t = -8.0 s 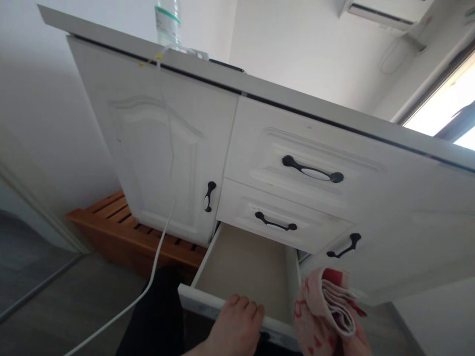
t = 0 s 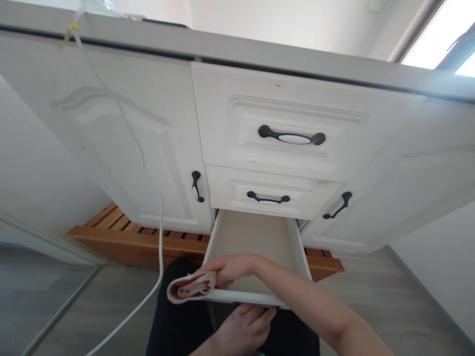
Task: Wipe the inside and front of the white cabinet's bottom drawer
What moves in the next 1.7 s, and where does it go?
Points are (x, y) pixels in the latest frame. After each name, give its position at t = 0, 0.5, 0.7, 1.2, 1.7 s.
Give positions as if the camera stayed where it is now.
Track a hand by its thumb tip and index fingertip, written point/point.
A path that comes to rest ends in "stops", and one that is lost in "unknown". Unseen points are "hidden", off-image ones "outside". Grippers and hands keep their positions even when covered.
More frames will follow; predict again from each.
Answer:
pink and red patterned cloth: (192, 287) (352, 319) (346, 299) (296, 229) (226, 219)
white drawer with black handle: (255, 262) (252, 260) (253, 244) (257, 226) (260, 229)
left hand: (265, 336)/(269, 324) (265, 320)/(268, 311) (265, 299)/(268, 284) (257, 248)/(264, 243) (182, 293)/(186, 278)
right hand: (211, 294)/(191, 292) (359, 318)/(347, 320) (362, 317)/(346, 292) (306, 239)/(298, 228) (231, 225)/(223, 216)

